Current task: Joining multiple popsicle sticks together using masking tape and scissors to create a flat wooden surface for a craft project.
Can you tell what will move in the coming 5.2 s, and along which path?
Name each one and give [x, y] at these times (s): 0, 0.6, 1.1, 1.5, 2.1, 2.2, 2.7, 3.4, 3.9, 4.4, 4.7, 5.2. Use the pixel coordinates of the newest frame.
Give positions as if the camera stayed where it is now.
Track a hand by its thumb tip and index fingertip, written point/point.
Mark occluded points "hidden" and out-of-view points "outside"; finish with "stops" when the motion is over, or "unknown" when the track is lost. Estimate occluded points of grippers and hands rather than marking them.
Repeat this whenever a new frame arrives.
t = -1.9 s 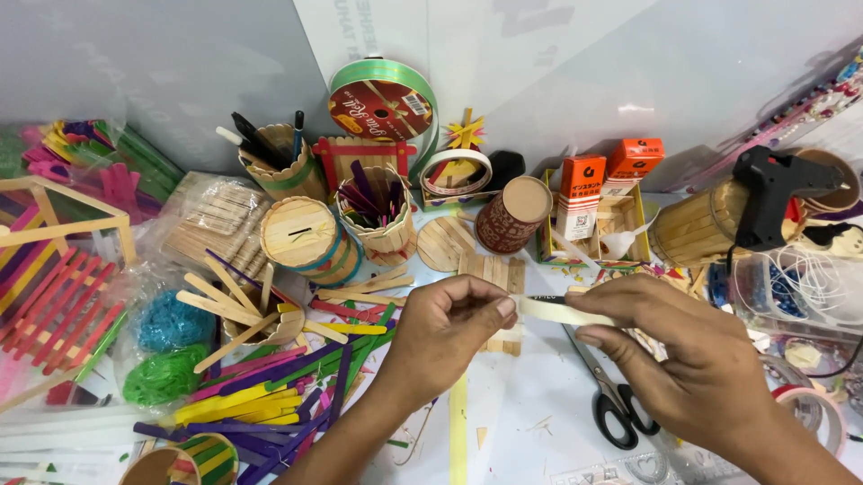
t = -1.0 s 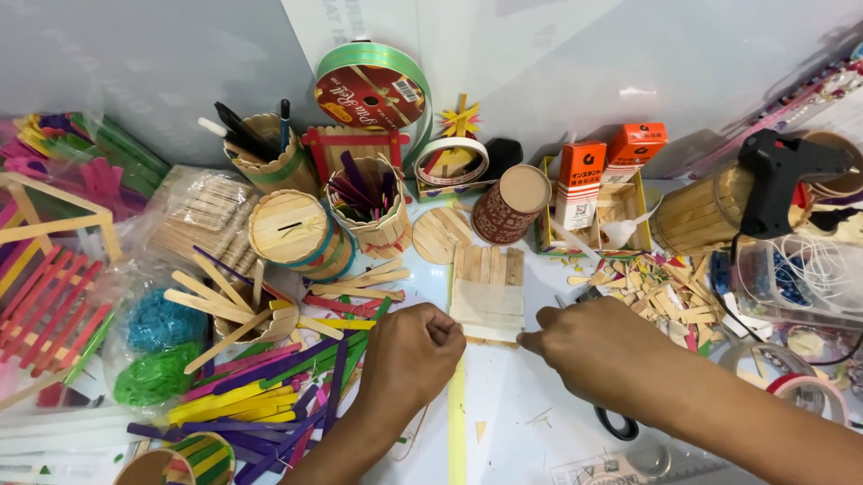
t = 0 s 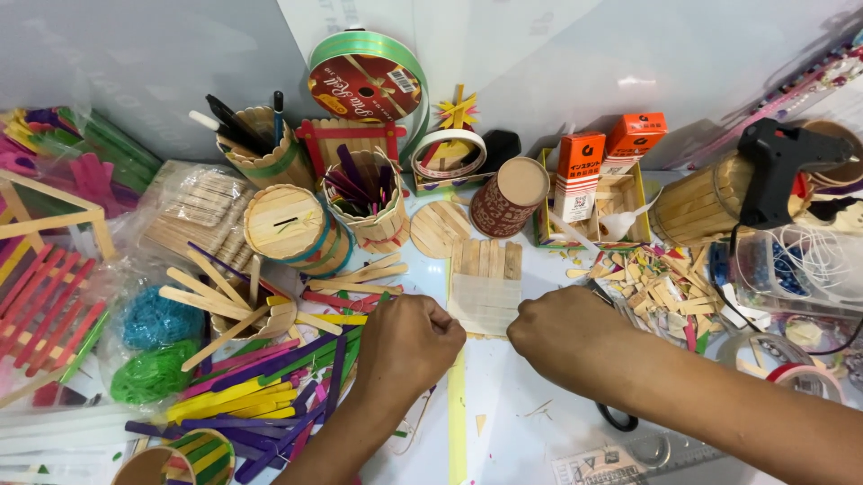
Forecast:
masking tape roll: hidden hidden hidden hidden hidden hidden [547, 327] [557, 319] [551, 297] [534, 286] [527, 285] [526, 279]
black-handled scissors: [615, 414] [615, 414] [615, 414] [615, 414] [615, 414] [615, 414] [615, 414] [615, 414] [615, 414] [615, 370] [617, 374] [595, 407]
left hand: [449, 328]/[447, 343] [448, 319]/[439, 321] [455, 324]/[430, 335] [442, 305]/[423, 312] [523, 406]/[483, 327] [514, 403]/[474, 328] [535, 419]/[517, 330] [559, 409]/[514, 329] [522, 324]/[522, 315] [505, 313]/[510, 306] stops
right hand: [550, 337]/[549, 354] [540, 332]/[540, 345] [540, 340]/[532, 352] [537, 339]/[532, 353] [531, 348]/[524, 350] [532, 347]/[527, 352] [570, 327]/[521, 294] [564, 321]/[550, 312] [606, 293]/[606, 239] [615, 409]/[624, 372] [615, 417]/[623, 377] [604, 454]/[610, 405]

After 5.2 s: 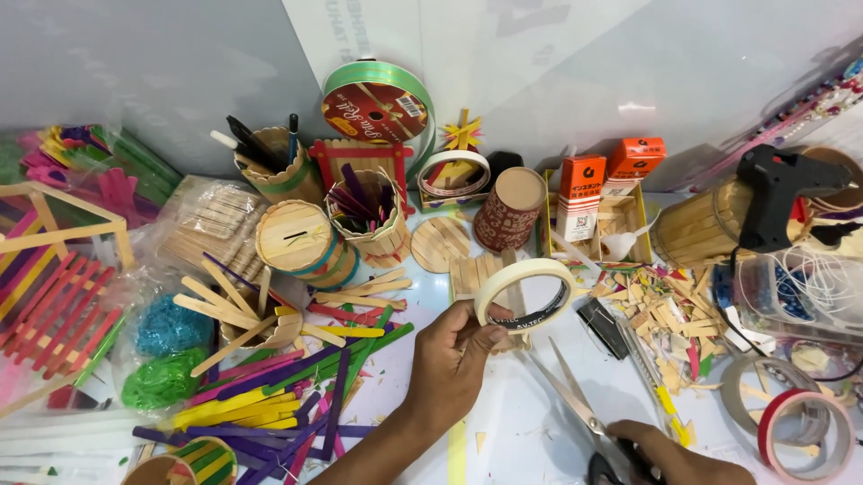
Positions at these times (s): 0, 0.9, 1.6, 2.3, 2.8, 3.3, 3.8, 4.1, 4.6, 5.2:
masking tape roll: [523, 295] [546, 313] [565, 336] [586, 370] [587, 349] [578, 411] [564, 422] stops
taped popsicle stick panel: [480, 290] [480, 290] [480, 290] [484, 327] [506, 337] [505, 304] [515, 306] [466, 315] [433, 295] [432, 286]
black-handled scissors: [592, 426] [572, 399] [625, 420] stops
red patterned paper cup: [510, 209] [510, 209] [510, 209] [510, 209] [510, 209] [510, 209] [510, 209] [510, 209] [510, 215] [477, 303]
left hand: [499, 325]/[505, 318] [517, 339]/[522, 327] [525, 354]/[521, 336] [485, 374]/[420, 297] [471, 369]/[431, 303] [453, 331]/[447, 331] [480, 349]/[464, 351] [454, 320]/[416, 360] [412, 293]/[438, 314] [424, 294]/[440, 303]
right hand: [602, 475]/[609, 425] [588, 441]/[589, 394] [631, 414]/[642, 377] [610, 362]/[593, 341] [592, 336]/[586, 328] [573, 415]/[548, 370] [539, 354]/[547, 378] [565, 316]/[558, 316] [505, 220]/[527, 172] [479, 348]/[499, 271]

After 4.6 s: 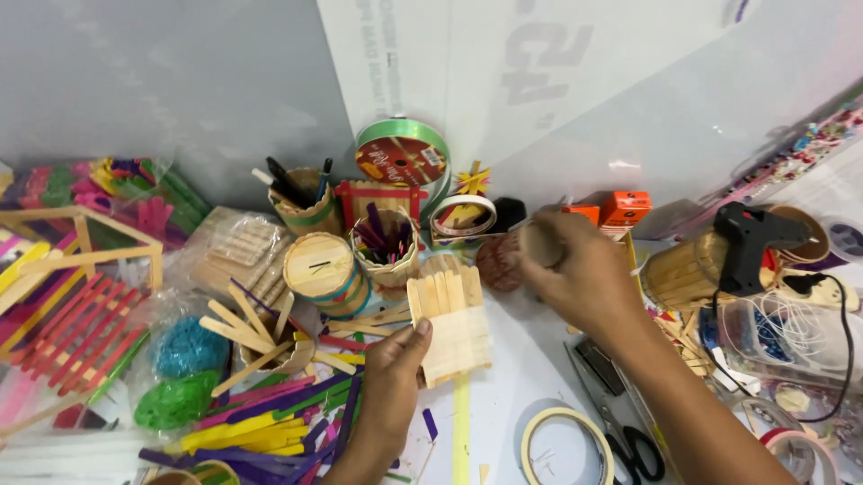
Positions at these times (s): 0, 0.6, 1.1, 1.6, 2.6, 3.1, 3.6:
masking tape roll: [566, 450] [566, 450] [566, 450] [566, 450] [562, 448] [529, 404] [531, 422]
taped popsicle stick panel: [450, 323] [448, 315] [442, 314] [449, 307] [468, 347] [469, 382] [477, 354]
red patterned paper cup: [519, 255] [493, 331] [490, 336] [498, 341] [550, 338] stops
left hand: [428, 322]/[450, 343] [439, 324]/[452, 333] [436, 322]/[455, 330] [434, 322]/[450, 341] [439, 325]/[428, 366] [451, 374]/[484, 334] [508, 401]/[510, 391]
right hand: [516, 258]/[535, 217] [494, 372]/[514, 302] [492, 386]/[508, 308] [506, 394]/[522, 321] outside [564, 418]/[550, 403] [539, 403]/[528, 359]

